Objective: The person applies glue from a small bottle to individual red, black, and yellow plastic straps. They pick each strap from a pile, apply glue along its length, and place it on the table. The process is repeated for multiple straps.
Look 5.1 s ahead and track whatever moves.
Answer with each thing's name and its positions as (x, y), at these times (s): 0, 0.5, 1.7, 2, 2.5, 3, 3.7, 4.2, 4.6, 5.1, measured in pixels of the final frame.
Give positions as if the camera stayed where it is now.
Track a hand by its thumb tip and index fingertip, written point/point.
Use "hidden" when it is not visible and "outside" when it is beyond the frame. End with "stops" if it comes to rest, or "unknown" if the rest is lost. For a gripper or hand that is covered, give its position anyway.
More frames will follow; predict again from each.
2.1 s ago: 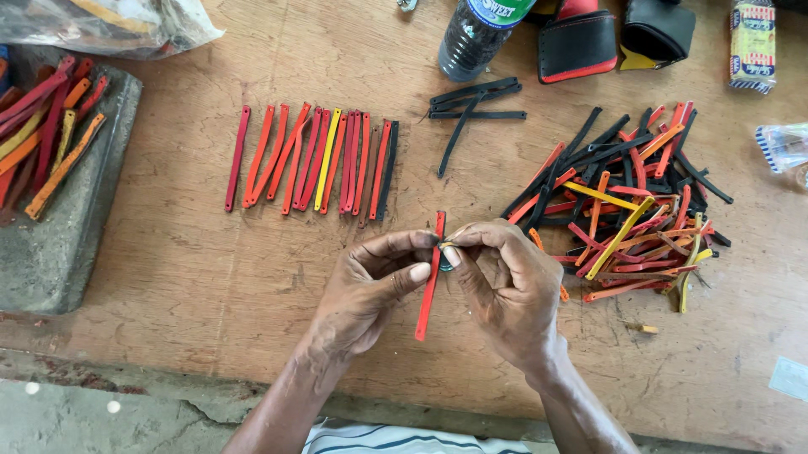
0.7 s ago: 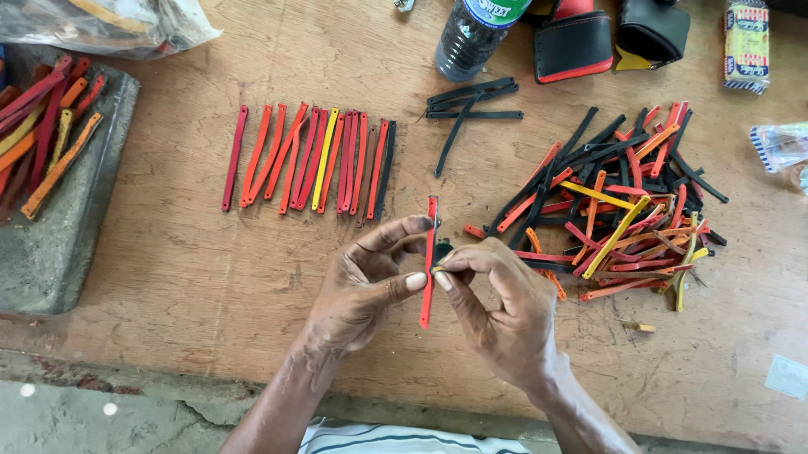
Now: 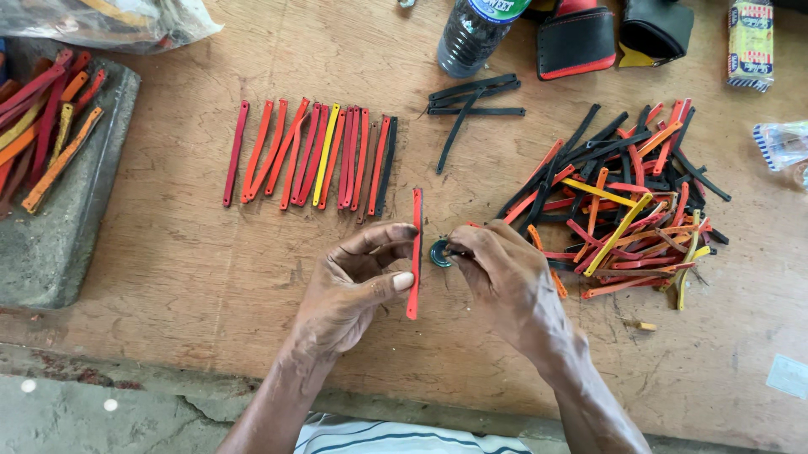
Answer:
red strap: (415, 253) (410, 256) (416, 260) (417, 259) (411, 250) (410, 248) (412, 248) (407, 240) (404, 237) (401, 233)
small glue applicator: (451, 251) (448, 253) (439, 236) (430, 239) (418, 295) (417, 302) (422, 269) (421, 279) (420, 280) (421, 304)
left hand: (403, 282)/(404, 234) (400, 280)/(402, 241) (407, 291)/(407, 241) (407, 290)/(407, 241) (402, 281)/(400, 228) (401, 285)/(399, 225) (402, 294)/(399, 224) (400, 298)/(394, 219) (400, 295)/(391, 215) (401, 291)/(389, 212)
right hand: (454, 262)/(455, 237) (451, 261)/(453, 240) (445, 248)/(454, 232) (435, 249)/(446, 234) (419, 301)/(429, 289) (416, 301)/(425, 288) (428, 280)/(439, 265) (426, 287)/(438, 275) (425, 287)/(438, 277) (423, 309)/(434, 298)

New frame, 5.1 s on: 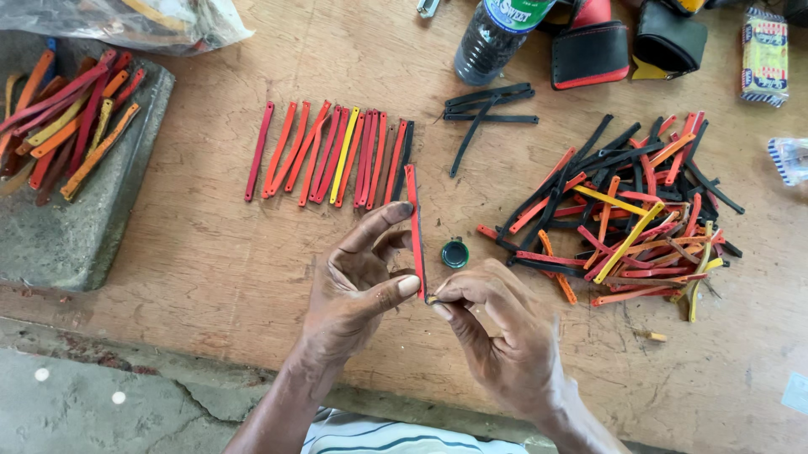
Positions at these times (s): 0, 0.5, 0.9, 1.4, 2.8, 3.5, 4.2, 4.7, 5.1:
red strap: (415, 231) (388, 223) (383, 238) (372, 235) (385, 248) (323, 286) (378, 294) (406, 308) (426, 316)
small glue applicator: (433, 299) (446, 288) (461, 270) (436, 267) (459, 260) (457, 257) (462, 259) (463, 264) (455, 258)
left hand: (413, 287)/(404, 211) (407, 272)/(369, 190) (416, 277)/(377, 198) (407, 263)/(383, 197) (422, 284)/(366, 202) (354, 319)/(339, 264) (397, 303)/(399, 286) (423, 296)/(424, 278) (431, 285)/(426, 260)
right hand: (435, 304)/(446, 293) (449, 299)/(464, 289) (463, 278)/(483, 268) (437, 277)/(453, 272) (464, 270)/(476, 258) (462, 264)/(465, 249) (467, 266)/(465, 242) (469, 277)/(478, 258) (457, 272)/(467, 252)

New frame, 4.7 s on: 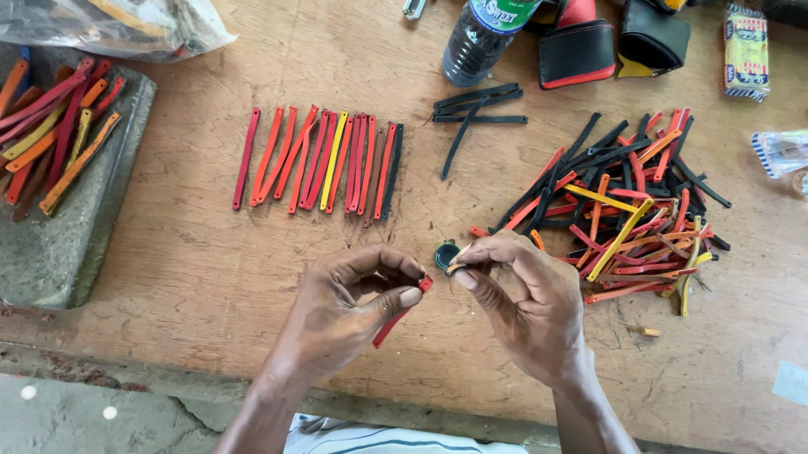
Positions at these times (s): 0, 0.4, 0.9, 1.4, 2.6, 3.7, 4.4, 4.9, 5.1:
red strap: (399, 313) (419, 320) (414, 323) (412, 322) (411, 321) (403, 304) (402, 309) (405, 301) (404, 295)
small glue applicator: (454, 267) (446, 262) (445, 257) (433, 261) (432, 251) (455, 258) (429, 247) (421, 252) (417, 261)
left hand: (415, 300)/(416, 281) (423, 289)/(417, 264) (425, 289)/(415, 257) (413, 278)/(408, 246) (413, 274)/(404, 245) (392, 280)/(391, 258) (395, 290)/(399, 253) (398, 284)/(399, 246) (395, 277)/(393, 244)
right hand: (461, 280)/(469, 261) (448, 276)/(459, 255) (451, 264)/(456, 246) (438, 272)/(453, 258) (436, 263)/(450, 249) (458, 269)/(461, 248) (435, 258)/(443, 242) (422, 261)/(434, 246) (421, 270)/(433, 256)

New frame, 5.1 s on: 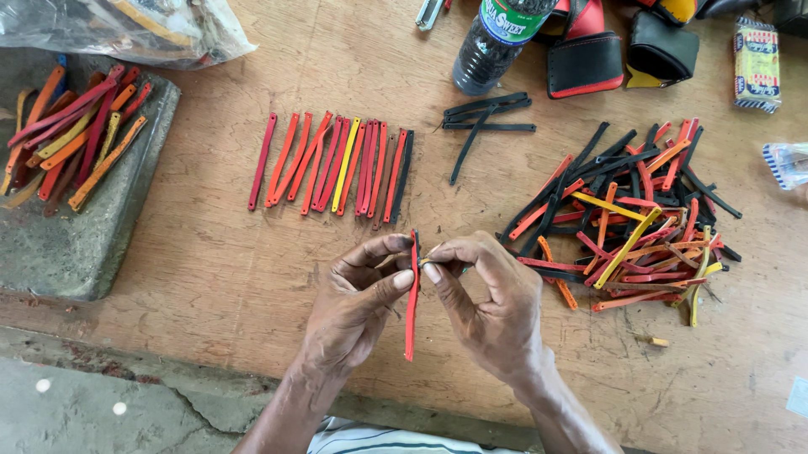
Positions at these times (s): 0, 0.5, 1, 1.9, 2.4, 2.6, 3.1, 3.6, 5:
red strap: (413, 295) (410, 287) (409, 284) (415, 277) (417, 273) (414, 267) (414, 264) (417, 265) (412, 255)
small glue applicator: (425, 261) (438, 261) (426, 279) (422, 263) (433, 258) (424, 289) (431, 286) (432, 267) (423, 293)
left hand: (404, 278)/(403, 246) (400, 274)/(404, 245) (400, 276)/(406, 242) (404, 279)/(406, 244) (405, 289)/(408, 242) (404, 284)/(401, 233) (404, 285)/(401, 229) (407, 289)/(404, 232) (407, 292)/(400, 221)
right hand: (430, 270)/(441, 256) (445, 270)/(455, 259) (426, 287)/(435, 278) (427, 271)/(438, 260) (441, 267)/(450, 255) (425, 292)/(434, 279) (435, 294)/(443, 286) (439, 277)/(447, 265) (427, 300)/(437, 288)

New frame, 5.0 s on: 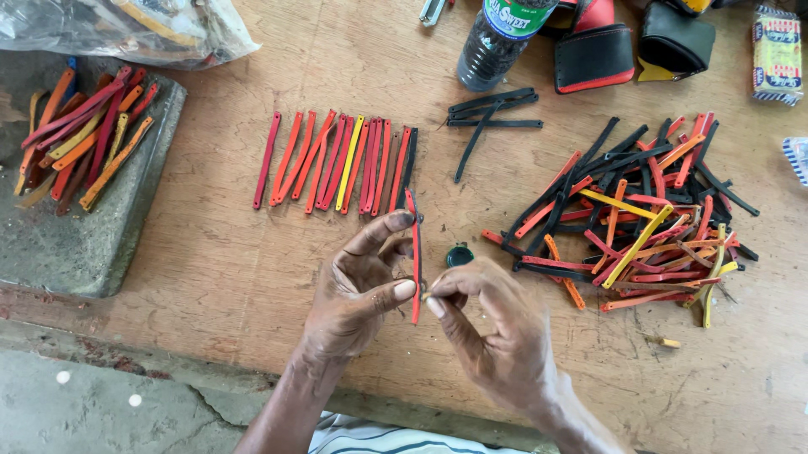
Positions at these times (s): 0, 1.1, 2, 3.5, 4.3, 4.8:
red strap: (417, 256) (420, 252) (416, 241) (425, 236) (427, 156) (432, 166)
small glue applicator: (427, 295) (438, 285) (436, 293) (452, 292) (467, 276) (466, 273)
left hand: (411, 293)/(405, 221) (415, 306)/(410, 220) (422, 291)/(400, 203) (405, 277)/(421, 212) (427, 196)/(429, 151) (452, 205)/(436, 130)
right hand: (431, 302)/(440, 290) (446, 296)/(456, 282) (441, 301)/(451, 288) (453, 301)/(462, 288) (467, 284)/(478, 272) (470, 279)/(480, 269)

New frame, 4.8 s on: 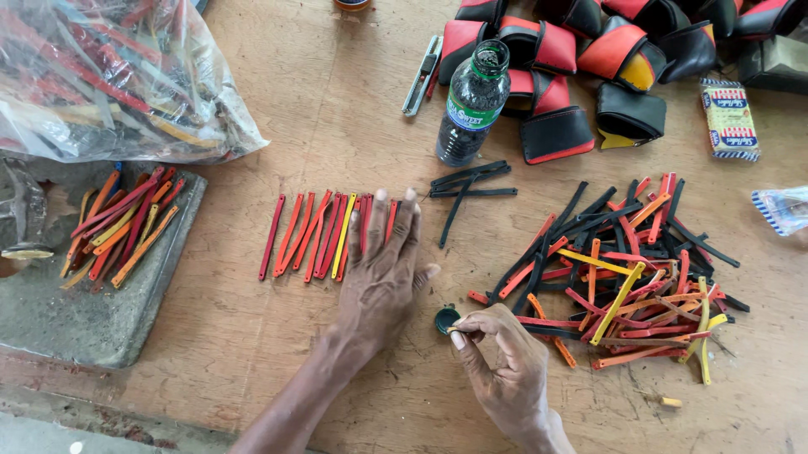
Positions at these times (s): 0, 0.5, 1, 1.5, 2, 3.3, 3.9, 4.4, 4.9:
red strap: (414, 233) (394, 236) (336, 230) (269, 223) (266, 227) hidden (288, 224) stops
small glue applicator: (452, 329) (432, 331) (409, 326) (412, 328) (423, 331) (431, 324) (487, 335) (523, 346) (533, 342)
bunch of red, orange, yellow and black straps: (335, 236) (322, 237) (285, 235) (227, 232) (219, 230) (227, 225) stops
left hand: (437, 266)/(416, 202) (425, 272)/(408, 215) (366, 269)/(356, 216) (305, 253)/(294, 203) (285, 244)/(268, 194) (318, 250)/(322, 216) (454, 222)/(453, 198) (537, 257)/(533, 251) (522, 217)/(518, 210)
right hand: (456, 334)/(464, 325) (435, 339)/(442, 327) (416, 335)/(420, 321) (418, 335)/(427, 323) (431, 333)/(438, 322) (436, 331)/(443, 320) (492, 343)/(505, 333) (525, 355)/(542, 346) (537, 351)/(552, 343)

